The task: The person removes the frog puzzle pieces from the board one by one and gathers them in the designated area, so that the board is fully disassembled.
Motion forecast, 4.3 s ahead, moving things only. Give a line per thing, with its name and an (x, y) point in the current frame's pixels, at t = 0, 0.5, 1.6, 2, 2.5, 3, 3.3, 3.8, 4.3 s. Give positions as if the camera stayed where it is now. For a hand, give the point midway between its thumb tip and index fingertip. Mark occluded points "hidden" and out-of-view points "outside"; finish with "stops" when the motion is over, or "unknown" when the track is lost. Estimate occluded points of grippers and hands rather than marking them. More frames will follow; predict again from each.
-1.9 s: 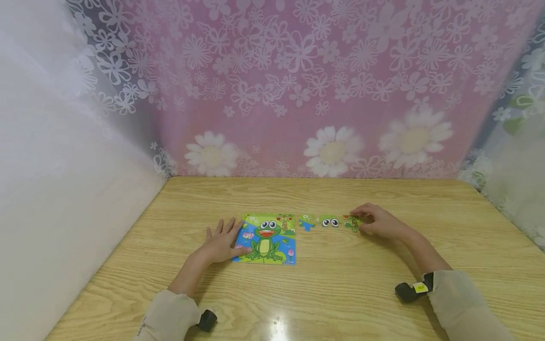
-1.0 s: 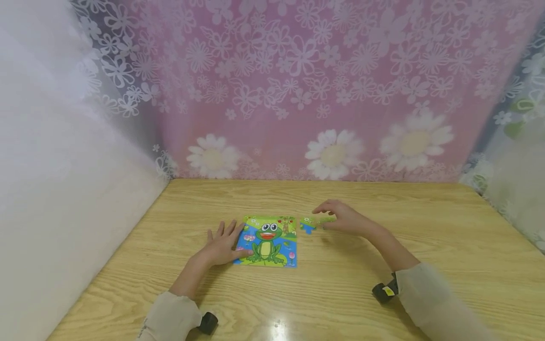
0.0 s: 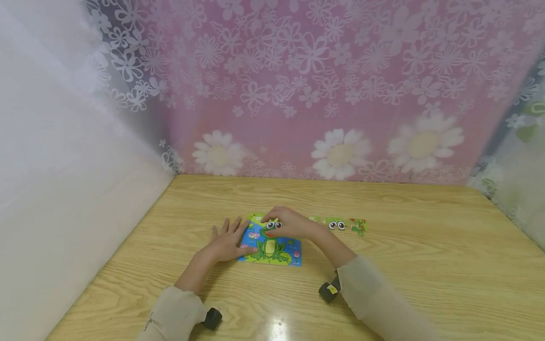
blue puzzle piece with pink lotus: (255, 235) (255, 235) (255, 235) (255, 234) (255, 234) (256, 232) (265, 231) (290, 230) (312, 232)
right hand: (270, 227) (263, 234) (265, 233) (266, 233) (267, 232) (268, 230) (276, 228) (301, 227) (323, 231)

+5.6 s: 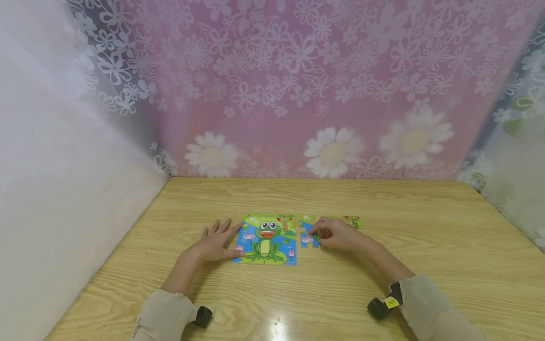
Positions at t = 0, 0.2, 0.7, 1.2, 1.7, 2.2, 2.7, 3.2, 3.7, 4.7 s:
frog mouth puzzle piece: (267, 236) (267, 236) (267, 236) (267, 236) (265, 235) (267, 234) (266, 234) (269, 231) (289, 229) (329, 233)
right hand: (319, 238) (319, 238) (307, 233) (279, 233) (273, 237) (272, 236) (272, 236) (276, 233) (295, 230) (337, 234)

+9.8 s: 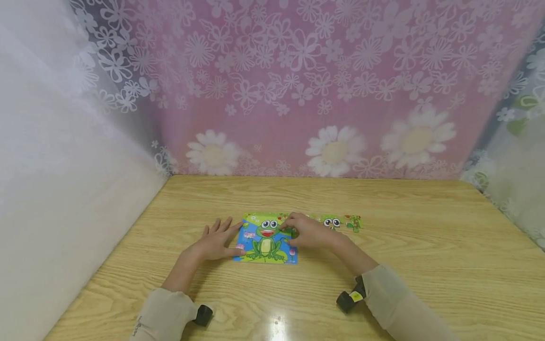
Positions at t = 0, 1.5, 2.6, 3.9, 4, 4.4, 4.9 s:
blue and green pond puzzle piece: (288, 236) (338, 233) (361, 241) stops
right hand: (288, 237) (345, 233) (367, 241) (367, 243) (367, 241) (354, 234) (316, 233)

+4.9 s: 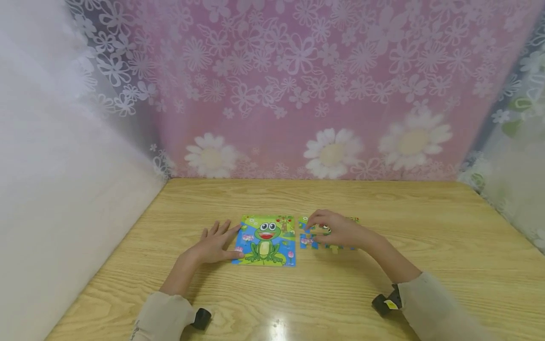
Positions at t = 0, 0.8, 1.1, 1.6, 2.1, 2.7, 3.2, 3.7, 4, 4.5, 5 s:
corner puzzle piece with lotus bud: (244, 256) (244, 256) (244, 256) (244, 256) (243, 254) (244, 254) (243, 253) (244, 252) (246, 250) (264, 250) (290, 248)
right hand: (314, 235) (264, 242) (255, 247) (254, 252) (254, 252) (255, 247) (255, 247) (255, 246) (257, 244) (274, 242) (300, 243)

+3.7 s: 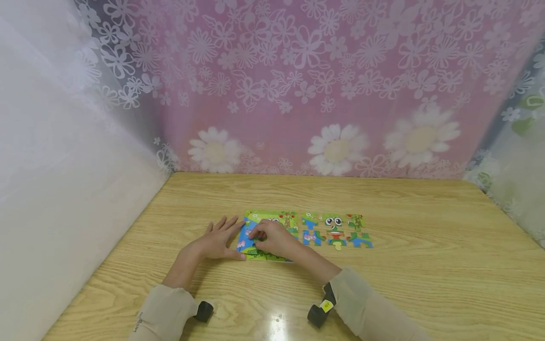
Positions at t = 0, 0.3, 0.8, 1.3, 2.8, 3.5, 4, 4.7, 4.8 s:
corner puzzle piece with lotus bud: (247, 247) (249, 246) (268, 246) (294, 245) (314, 260) (314, 260) (314, 259) (313, 265) (313, 265)
right hand: (259, 242) (260, 240) (277, 238) (304, 240) (321, 255) (321, 256) (320, 254) (278, 245) (277, 246)

